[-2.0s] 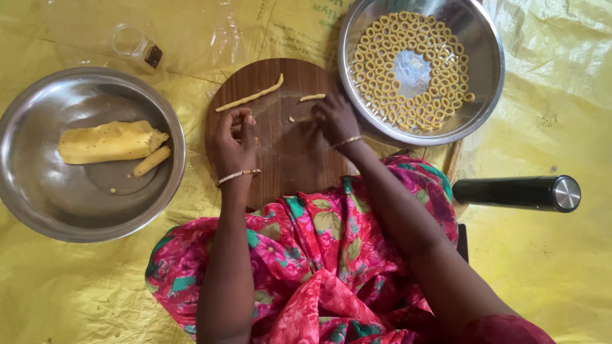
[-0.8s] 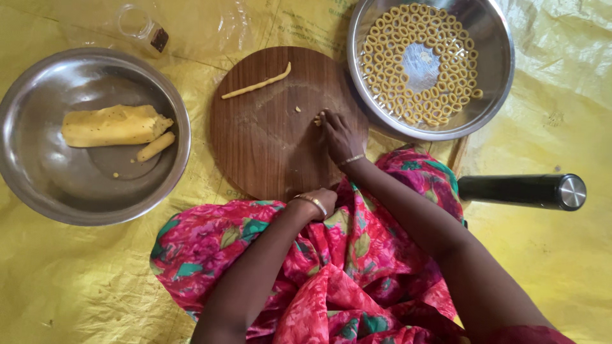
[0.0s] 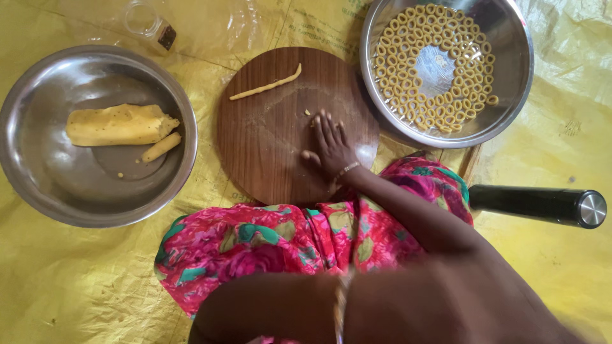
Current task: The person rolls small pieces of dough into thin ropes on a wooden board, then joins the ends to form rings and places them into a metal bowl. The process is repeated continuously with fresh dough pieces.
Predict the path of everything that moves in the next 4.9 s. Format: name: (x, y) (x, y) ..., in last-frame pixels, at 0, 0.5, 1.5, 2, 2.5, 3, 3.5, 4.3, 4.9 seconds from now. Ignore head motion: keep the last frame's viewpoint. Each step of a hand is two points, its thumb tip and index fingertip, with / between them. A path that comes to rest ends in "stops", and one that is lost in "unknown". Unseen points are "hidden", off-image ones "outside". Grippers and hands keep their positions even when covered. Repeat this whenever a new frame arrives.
short yellow dough piece: (313, 123) (325, 127) hidden hidden (307, 125) (329, 136) (310, 118) (322, 123) hidden
left hand: (366, 198)/(382, 184) (338, 210)/(360, 189) (289, 146)/(293, 132) (291, 129)/(287, 123) (290, 127)/(290, 119) (290, 131)/(285, 123) stops
right hand: (307, 153)/(321, 120) (288, 145)/(298, 114) (299, 105)/(322, 73) (289, 94)/(306, 62) (301, 140)/(315, 106) (314, 158)/(304, 136) (313, 122)/(308, 115) (321, 100)/(326, 97) (304, 97)/(326, 66)

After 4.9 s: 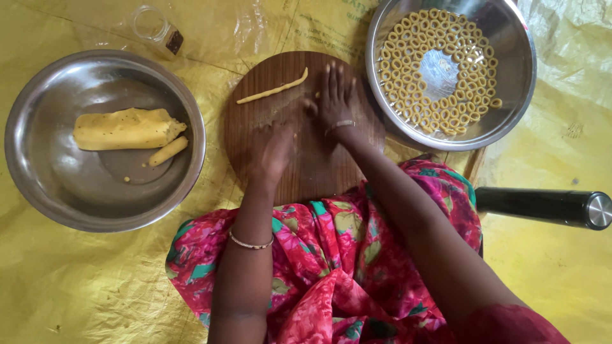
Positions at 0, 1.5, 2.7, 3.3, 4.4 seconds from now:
long yellow dough rope: (274, 91) (274, 91) (270, 100) (296, 118) hidden
left hand: (291, 133)/(290, 128) (282, 137)/(287, 129) (273, 113)/(268, 115) (276, 114)/(270, 111) (277, 119)/(272, 113)
right hand: (307, 100)/(329, 69) (316, 130)/(310, 113) (277, 101)/(272, 93) (302, 133)/(304, 106) (281, 83)/(291, 52)

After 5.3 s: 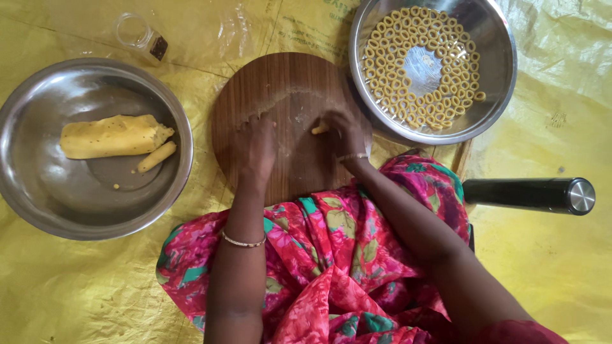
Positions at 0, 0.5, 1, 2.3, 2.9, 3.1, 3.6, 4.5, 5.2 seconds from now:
long yellow dough rope: (320, 129) (320, 131) (320, 132) hidden (330, 116) (320, 125) (317, 127) (313, 130) (313, 130)
left hand: (272, 124)/(265, 122) (270, 132)/(263, 123) (252, 153)/(221, 147) (265, 126)/(249, 114) (270, 126)/(261, 119) (270, 123)/(261, 121) (272, 125)/(262, 124) stops
right hand: (328, 126)/(324, 115) (277, 80)/(287, 46) (334, 133)/(328, 113) (294, 83)/(311, 52) (323, 120)/(318, 107) (326, 129)/(321, 110) (292, 76)/(309, 45) (335, 103)/(335, 107) (340, 101)/(332, 105)

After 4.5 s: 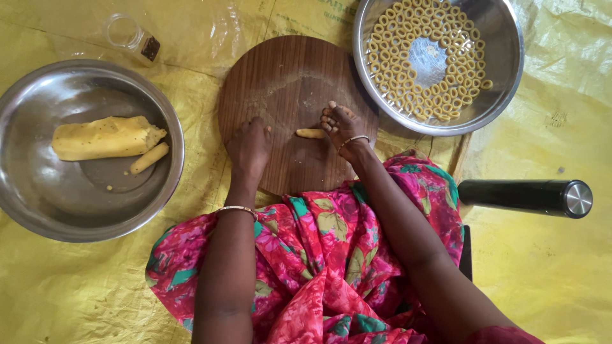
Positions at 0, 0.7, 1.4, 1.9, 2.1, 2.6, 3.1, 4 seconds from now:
right hand: (333, 104)/(333, 108) (338, 102)/(329, 107) (335, 103)/(325, 104) (335, 100)/(338, 110) (331, 104)/(341, 108) (342, 95)/(315, 103) (327, 108)/(323, 110) (331, 110)/(323, 103)

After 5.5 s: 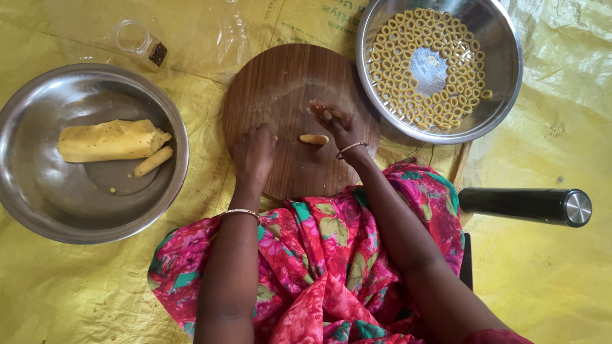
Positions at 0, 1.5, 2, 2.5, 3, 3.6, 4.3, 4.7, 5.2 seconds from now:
right hand: (326, 114)/(318, 108) (328, 116)/(323, 109) (329, 110)/(327, 111) (331, 112)/(342, 117) (334, 108)/(330, 104) (339, 100)/(337, 111) (344, 96)/(337, 109) (333, 105)/(328, 102) (327, 116)/(320, 106)

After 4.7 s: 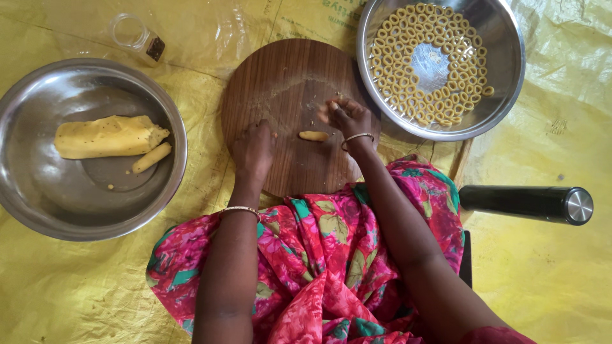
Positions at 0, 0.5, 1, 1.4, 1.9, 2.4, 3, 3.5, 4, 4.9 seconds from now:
long yellow dough rope: (314, 136) (314, 136) (314, 136) (314, 132) (315, 127) (324, 94) hidden hidden hidden hidden
left hand: (275, 137)/(266, 132) (275, 136)/(268, 129) (277, 134)/(268, 127) (279, 133)/(269, 128) (277, 132)/(269, 126) (277, 130)/(269, 124) (235, 208)/(243, 202) (187, 277)/(187, 283) (241, 202)/(229, 209) (285, 113)/(271, 118)
right hand: (334, 105)/(329, 102) (327, 116)/(321, 105) (322, 119)/(318, 109) (291, 131)/(309, 102) (310, 137)/(322, 105) (324, 66)/(344, 41) (307, 147)/(301, 130) (316, 154)/(321, 126) (293, 127)/(312, 96) (284, 82)/(293, 50)

